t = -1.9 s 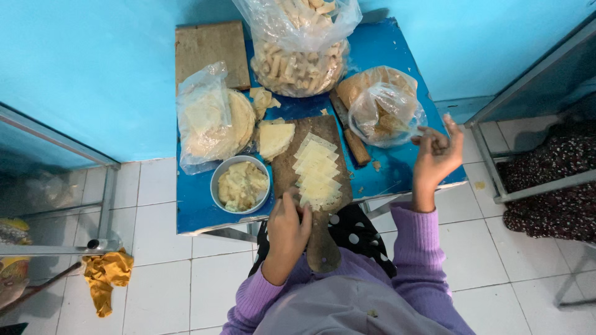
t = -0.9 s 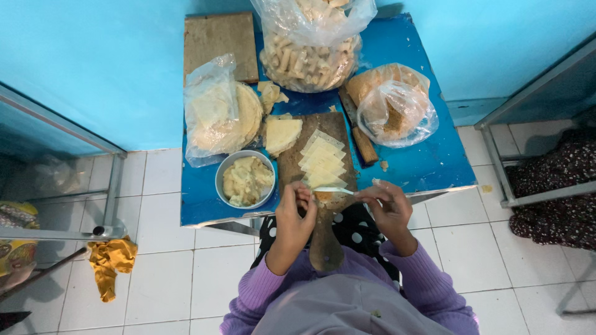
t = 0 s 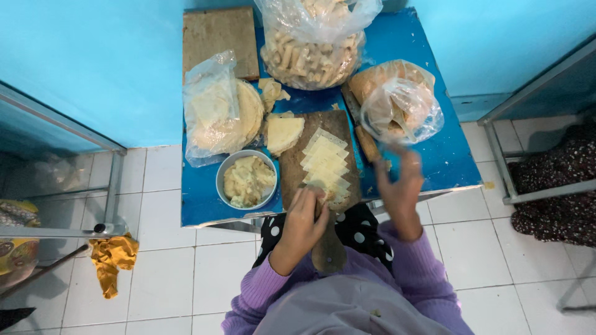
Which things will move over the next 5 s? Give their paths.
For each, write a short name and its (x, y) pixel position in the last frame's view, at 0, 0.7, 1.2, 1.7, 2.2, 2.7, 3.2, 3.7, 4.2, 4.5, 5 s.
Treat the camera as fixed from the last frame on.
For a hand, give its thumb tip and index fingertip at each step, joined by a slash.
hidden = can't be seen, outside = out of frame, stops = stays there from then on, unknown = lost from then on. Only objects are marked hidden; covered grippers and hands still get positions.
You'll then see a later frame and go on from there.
left hand: (326, 204)/(322, 196) (321, 204)/(323, 194) (325, 203)/(323, 188) (324, 205)/(325, 194) (324, 208)/(326, 196) (325, 204)/(325, 196) (320, 199)/(320, 194) (322, 200)/(322, 191) (321, 200)/(325, 190) (322, 195)/(321, 190) (322, 191)/(321, 188)
right hand: (379, 159)/(390, 145) (344, 195)/(353, 164) (333, 201)/(340, 178) (335, 212)/(336, 189) (338, 209)/(339, 182) (337, 200)/(347, 161) (336, 194)/(346, 165) (335, 205)/(336, 185) (332, 193)/(331, 160) (332, 191)/(335, 153) (332, 197)/(329, 169)

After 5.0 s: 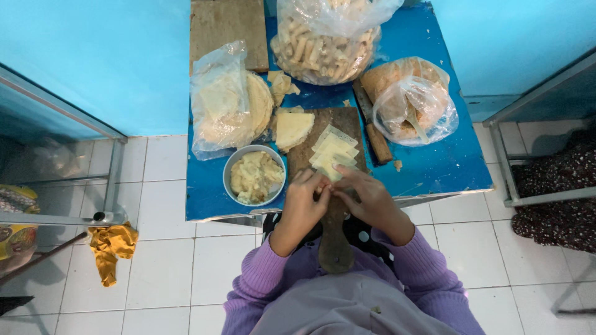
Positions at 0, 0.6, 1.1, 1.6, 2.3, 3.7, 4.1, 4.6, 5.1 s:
small plastic spoon: (413, 117) (413, 117) (413, 117) (413, 117) (413, 117) (427, 127) (421, 120) (424, 150) (349, 181)
thin pastry wrapper: (330, 169) (330, 169) (330, 169) (330, 169) (330, 169) (336, 187) stops
left hand: (328, 188)/(327, 185) (324, 190)/(327, 183) (319, 179)/(320, 172) (336, 183)/(324, 155) (328, 195)/(319, 171) (322, 191)/(315, 175) (321, 192)/(315, 176) (317, 192)/(314, 178) (318, 188)/(313, 176)
right hand: (337, 195)/(337, 166) (337, 187)/(333, 159) (329, 182)/(328, 162) (343, 175)/(349, 141) (423, 28)/outside (449, 131)/(464, 120) (427, 124)/(435, 115) (451, 159)/(463, 150) (375, 186)/(382, 178)

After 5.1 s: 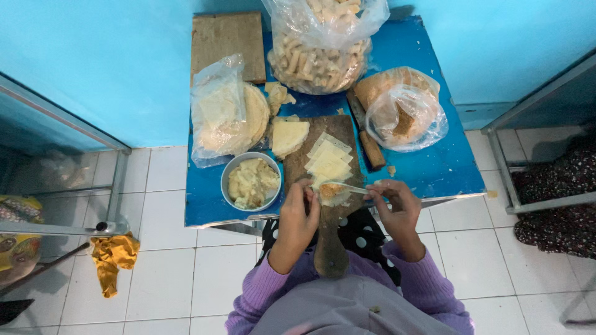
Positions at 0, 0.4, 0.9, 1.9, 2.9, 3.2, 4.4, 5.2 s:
small plastic spoon: (346, 187) (343, 186) (426, 146) (405, 121) stops
thin pastry wrapper: (332, 195) (333, 195) (334, 195) (331, 195) (331, 195) (326, 191) (322, 183) (331, 184)
left hand: (315, 195)/(310, 182) (315, 195)/(311, 188) (319, 196)/(318, 193) (325, 200)/(325, 192) (324, 202)/(326, 192) (321, 196)/(322, 189) (319, 188)/(317, 181) (328, 187)/(314, 164)
right hand: (372, 192)/(379, 184) (371, 191)/(378, 184) (454, 155)/(469, 148) (343, 196)/(344, 171) (338, 203)/(336, 180) (336, 195)/(332, 172) (330, 189)/(322, 170) (336, 185)/(336, 151)

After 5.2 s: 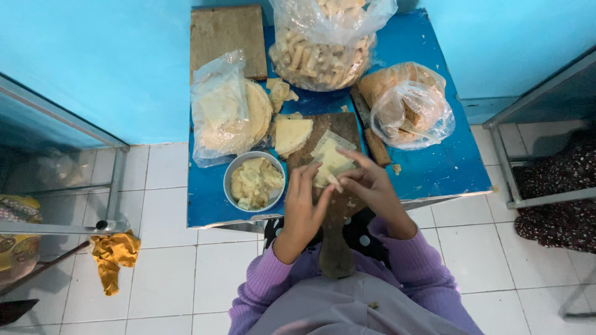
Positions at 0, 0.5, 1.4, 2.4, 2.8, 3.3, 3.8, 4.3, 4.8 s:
small plastic spoon: (410, 118) (410, 118) (417, 120) (362, 172) (337, 184) (381, 164) (409, 118) stops
thin pastry wrapper: (335, 183) (412, 0) hidden hidden hidden hidden hidden hidden hidden
thin pastry wrapper: (326, 175) (326, 175) (326, 175) (329, 188) stops
left hand: (332, 186)/(317, 162) (331, 191)/(320, 170) (322, 180)/(311, 176) (314, 192)/(309, 176) (313, 190)/(305, 178) (312, 195)/(314, 189) (320, 201)/(323, 187) stops
right hand: (339, 183)/(339, 149) (426, 50)/outside (423, 125)/(435, 112) (389, 167)/(395, 152) (368, 188)/(374, 176) (410, 176)/(432, 165) (373, 170)/(379, 159) (344, 193)/(352, 168) (335, 202)/(342, 175)

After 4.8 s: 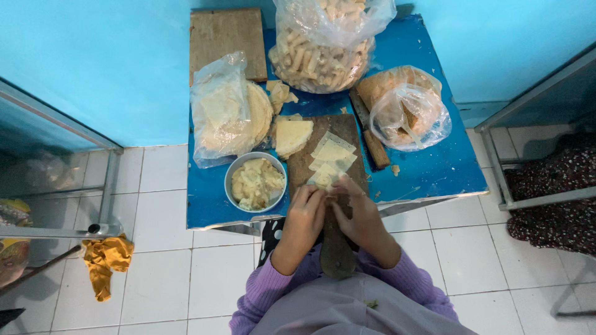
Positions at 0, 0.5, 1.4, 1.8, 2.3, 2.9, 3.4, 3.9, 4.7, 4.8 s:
small plastic spoon: (407, 120) (407, 120) (407, 120) (407, 120) (407, 120) (407, 120) (407, 120) (407, 120) (412, 126) (416, 131)
thin pastry wrapper: (331, 192) (329, 194) (325, 189) (326, 188) (325, 187) (335, 171) hidden hidden hidden hidden
thin pastry wrapper: (324, 176) (324, 176) (324, 176) (324, 176) (324, 176) (324, 176) (333, 183) (333, 183) (334, 187) (333, 190)
left hand: (323, 201)/(324, 189) (325, 206)/(326, 193) (318, 198)/(319, 191) (318, 186)/(320, 183) (316, 185)/(316, 177) (330, 183)/(316, 159) (323, 186)/(313, 169) (318, 185)/(310, 168) (316, 183)/(309, 172) (315, 187)/(308, 175)
right hand: (334, 203)/(341, 177) (337, 197)/(342, 164) (332, 193)/(327, 163) (330, 182)/(323, 159) (329, 181)/(319, 164) (341, 172)/(348, 139) (404, 113)/(395, 104) (430, 120)/(443, 101) (421, 135)/(432, 121) (430, 136)/(442, 124)

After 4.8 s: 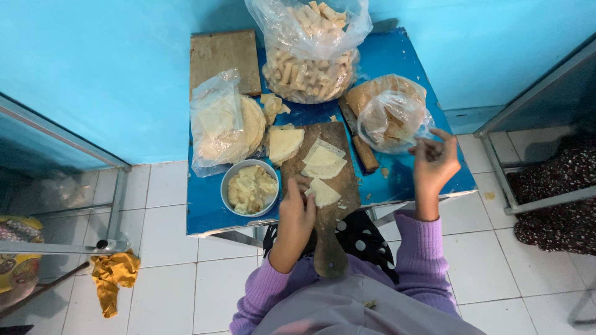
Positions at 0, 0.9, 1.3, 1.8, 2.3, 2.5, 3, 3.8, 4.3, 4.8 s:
small plastic spoon: (406, 136) (333, 191) (335, 196) (394, 125) stops
left hand: (312, 194)/(304, 183) (306, 198)/(298, 184) (303, 199)/(299, 185) (311, 201)/(309, 191) (315, 204)/(314, 195) (316, 206)/(317, 199) (317, 206)/(318, 199) (315, 199)/(316, 194) (316, 201)/(316, 197) (313, 194)/(313, 190)
right hand: (421, 141)/(432, 129) (362, 202)/(370, 192) (366, 207)/(366, 202) (405, 153)/(418, 137) (339, 198)/(341, 174) (334, 198)/(339, 171) (327, 209)/(326, 184) (329, 198)/(324, 174) (328, 197)/(322, 172) (324, 195)/(318, 178)

